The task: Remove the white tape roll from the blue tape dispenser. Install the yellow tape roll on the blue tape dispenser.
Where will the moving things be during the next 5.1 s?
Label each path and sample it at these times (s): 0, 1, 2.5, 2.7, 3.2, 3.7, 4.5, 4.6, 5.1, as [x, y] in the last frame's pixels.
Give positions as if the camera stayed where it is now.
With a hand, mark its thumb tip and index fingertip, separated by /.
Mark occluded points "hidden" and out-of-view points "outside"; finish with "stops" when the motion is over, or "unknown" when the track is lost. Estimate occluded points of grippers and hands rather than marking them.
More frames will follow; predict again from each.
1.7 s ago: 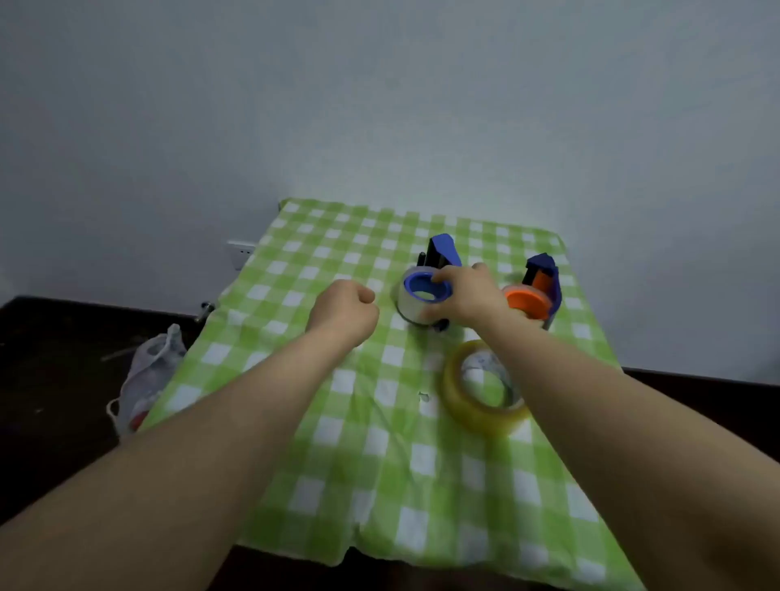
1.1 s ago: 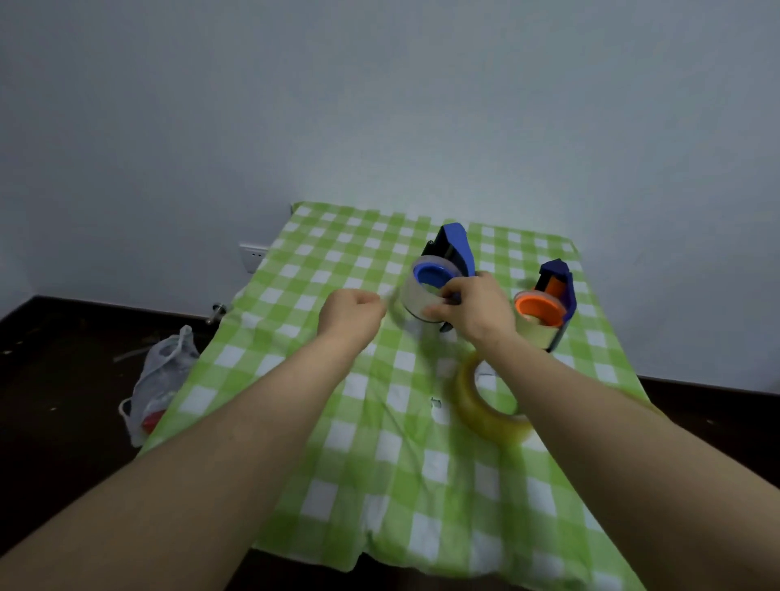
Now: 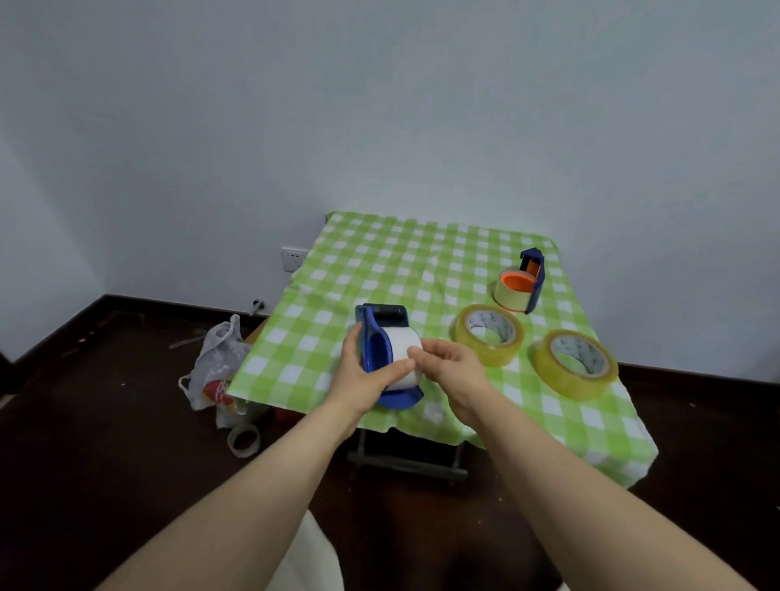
blue tape dispenser: [383, 353] [379, 342] [367, 332] [369, 331] [364, 326] [364, 326] [367, 334] stops
white tape roll: [401, 357] [425, 332] [424, 318] stops
yellow tape roll: [489, 334] [489, 334] [485, 332] [485, 318] [468, 315] [466, 325] [417, 306] [408, 308] [385, 317]
left hand: [413, 363]/[364, 323] [383, 345]/[386, 341] [372, 341]/[370, 327] [365, 336]/[347, 324] [452, 307]/[458, 315] [460, 324]/[458, 317] [354, 322]/[346, 322] [367, 322]/[351, 326] [354, 304]/[363, 307]
right hand: [408, 351]/[405, 350] [435, 329]/[430, 323] [513, 351]/[486, 334] [496, 344]/[486, 326] [477, 350]/[472, 319] [502, 354]/[470, 325] [427, 303]/[418, 294] [416, 304]/[409, 292] [391, 313]/[385, 299]

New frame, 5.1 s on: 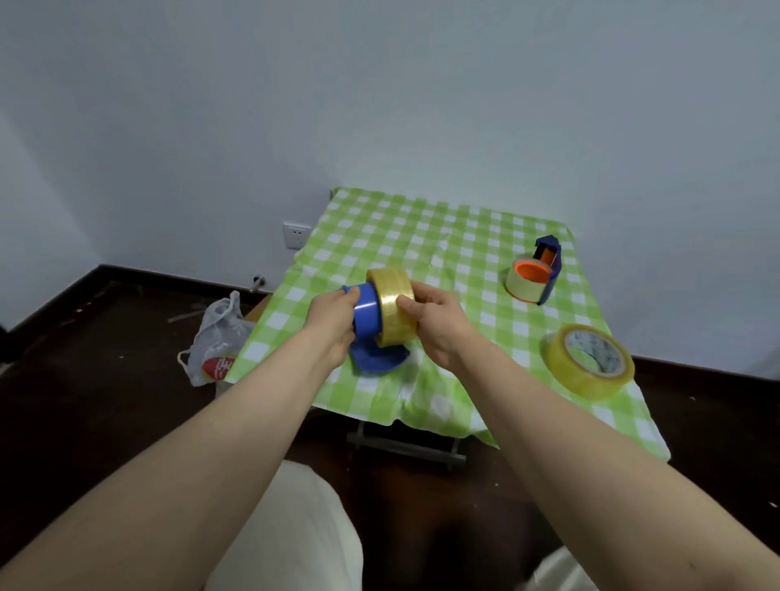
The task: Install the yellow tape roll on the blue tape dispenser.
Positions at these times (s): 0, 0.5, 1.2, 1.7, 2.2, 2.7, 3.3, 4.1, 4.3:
yellow tape roll: [391, 306] [379, 321] [371, 324] [365, 326] stops
left hand: [358, 291]/[368, 294] [378, 307]/[379, 307] [368, 330]/[380, 308] [354, 317]/[363, 323] [355, 315]/[367, 312] stops
right hand: [398, 301]/[392, 286] [396, 301]/[384, 305] [382, 293]/[381, 300] [377, 325]/[372, 316] stops

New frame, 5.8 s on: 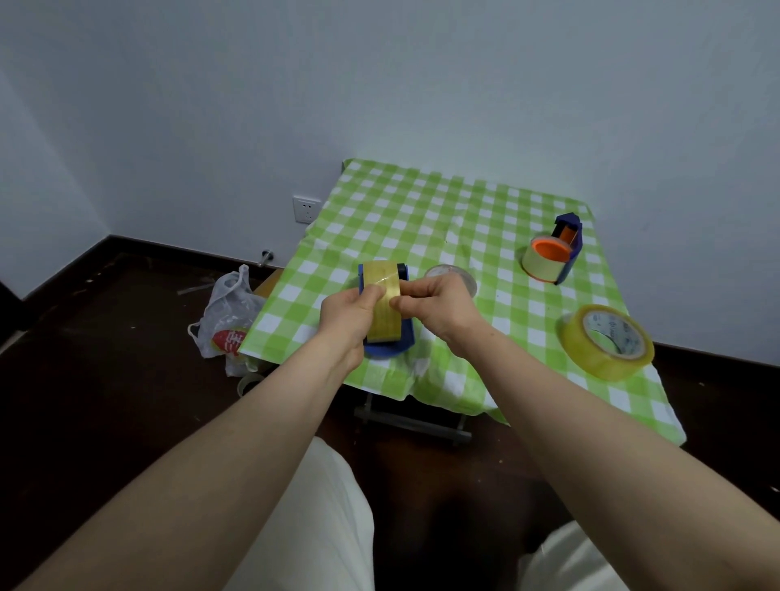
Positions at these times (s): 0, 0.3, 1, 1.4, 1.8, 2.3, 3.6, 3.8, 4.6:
left hand: [385, 287]/[390, 293] [385, 295]/[392, 291] [394, 294]/[397, 286] [395, 297]/[398, 287] [394, 298]/[395, 288] [395, 295]/[397, 287] [397, 303]/[399, 290] [399, 316]/[400, 297] [404, 307]/[388, 295]
right hand: [396, 304]/[388, 289] [398, 302]/[391, 291] [392, 273]/[384, 261] [396, 265]/[390, 262] [391, 262]/[396, 256] [406, 264]/[398, 262] [408, 256]/[406, 256] [410, 262]/[408, 261] [402, 260]/[404, 260]

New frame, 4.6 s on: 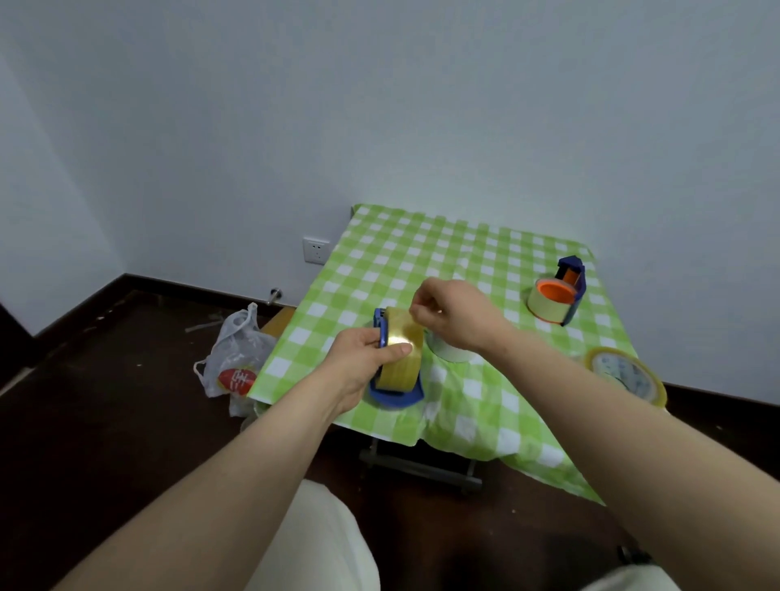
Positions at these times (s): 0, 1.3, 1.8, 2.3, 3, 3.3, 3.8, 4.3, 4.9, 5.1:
blue tape dispenser: [394, 359] [412, 364] [400, 355] [389, 358] [371, 354] [365, 353] [361, 356] [375, 365] [373, 372] [374, 377]
yellow tape roll: [400, 350] [451, 349] [474, 342] [467, 364] [410, 361] [406, 363] [398, 346] [392, 353] [388, 363] [385, 367]
left hand: [415, 350]/[398, 337] [407, 353]/[411, 334] [405, 342]/[405, 323] [387, 340]/[395, 323] [423, 386]/[376, 332] [414, 371]/[376, 340] [410, 370]/[378, 332] [411, 394]/[403, 351] [408, 388]/[402, 364] [401, 366]/[401, 361]
right hand: [413, 305]/[414, 304] [457, 324]/[463, 328] [476, 312]/[482, 320] [461, 356]/[446, 343] [413, 343]/[392, 343] [406, 347]/[386, 339] [397, 362]/[397, 349] [400, 372]/[403, 346] [397, 325]/[393, 325] [392, 323]/[392, 321]

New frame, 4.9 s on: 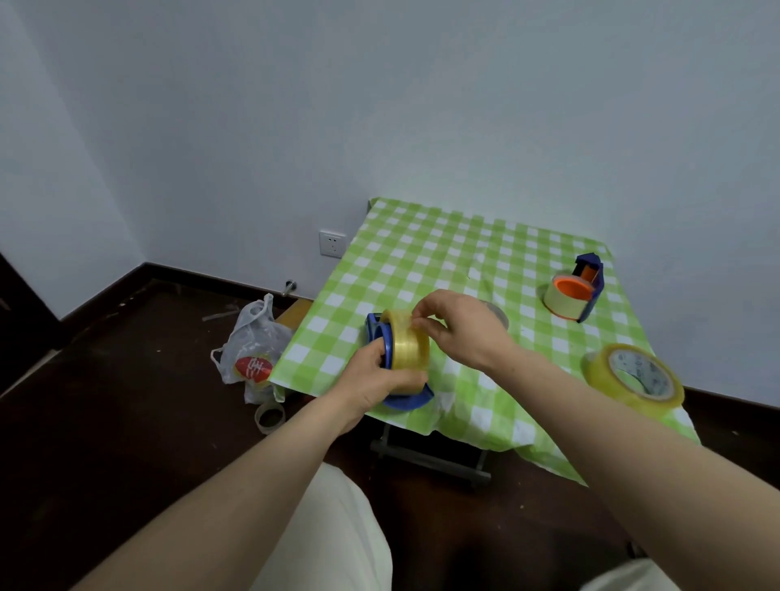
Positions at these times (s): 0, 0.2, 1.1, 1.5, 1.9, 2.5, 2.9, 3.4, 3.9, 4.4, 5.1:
blue tape dispenser: [392, 359] [393, 364] [396, 372] [395, 371] [395, 378] [403, 368] [407, 367] [425, 329] [432, 329] [429, 327] [424, 325]
yellow tape roll: [407, 351] [404, 354] [400, 359] [402, 358] [404, 362] [409, 375] [403, 375] [432, 367] [444, 368] [442, 371] [430, 365]
left hand: [426, 376]/[420, 353] [420, 354]/[420, 350] [427, 372]/[425, 352] [426, 361]/[425, 353] [438, 365]/[431, 353] [391, 366]/[411, 357] [378, 320]/[405, 343] [441, 342]/[426, 350] [466, 347]/[425, 355] [466, 342]/[414, 351] [439, 324]/[416, 353]
right hand: [417, 314]/[413, 314] [413, 311]/[412, 310] [406, 312]/[406, 312] [410, 316]/[409, 310] [414, 307]/[417, 309] [409, 329]/[412, 331] [412, 329]/[411, 330] [453, 308]/[456, 317] [463, 312]/[466, 330] [464, 317]/[466, 334] [451, 306]/[449, 307]

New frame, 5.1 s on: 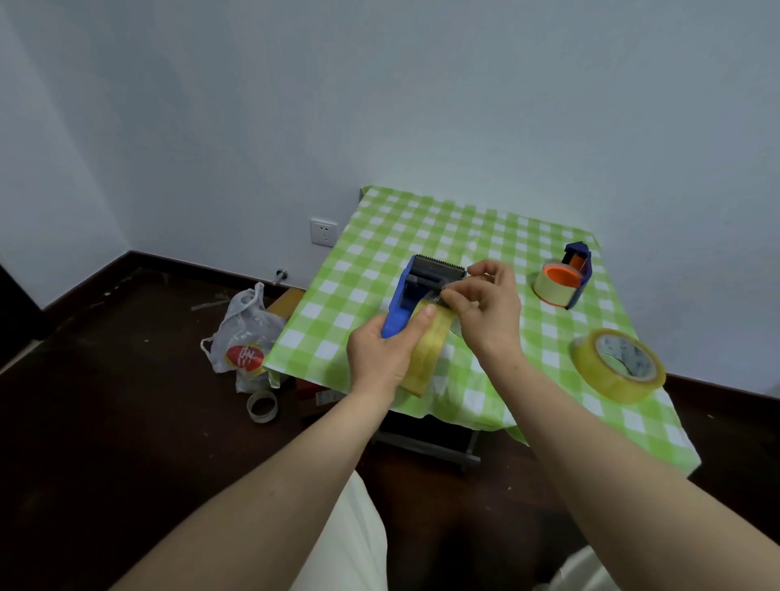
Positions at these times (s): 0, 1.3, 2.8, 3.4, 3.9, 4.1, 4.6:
blue tape dispenser: [419, 308] [426, 306] [441, 318] [442, 315] [446, 311] [446, 312] [433, 297]
yellow tape roll: [425, 347] [430, 335] [440, 334] [439, 329] [439, 328] [436, 325] [426, 314]
left hand: [434, 307]/[411, 336] [457, 340]/[441, 324] [463, 342]/[455, 340] [466, 312]/[436, 332] [478, 307]/[425, 333] [460, 314]/[438, 329] [453, 290]/[421, 317]
right hand: [445, 290]/[443, 291] [455, 270]/[452, 272] [466, 255]/[462, 264] [482, 240]/[483, 258] [483, 239]/[483, 261] [486, 234]/[484, 255] [473, 212]/[468, 225]

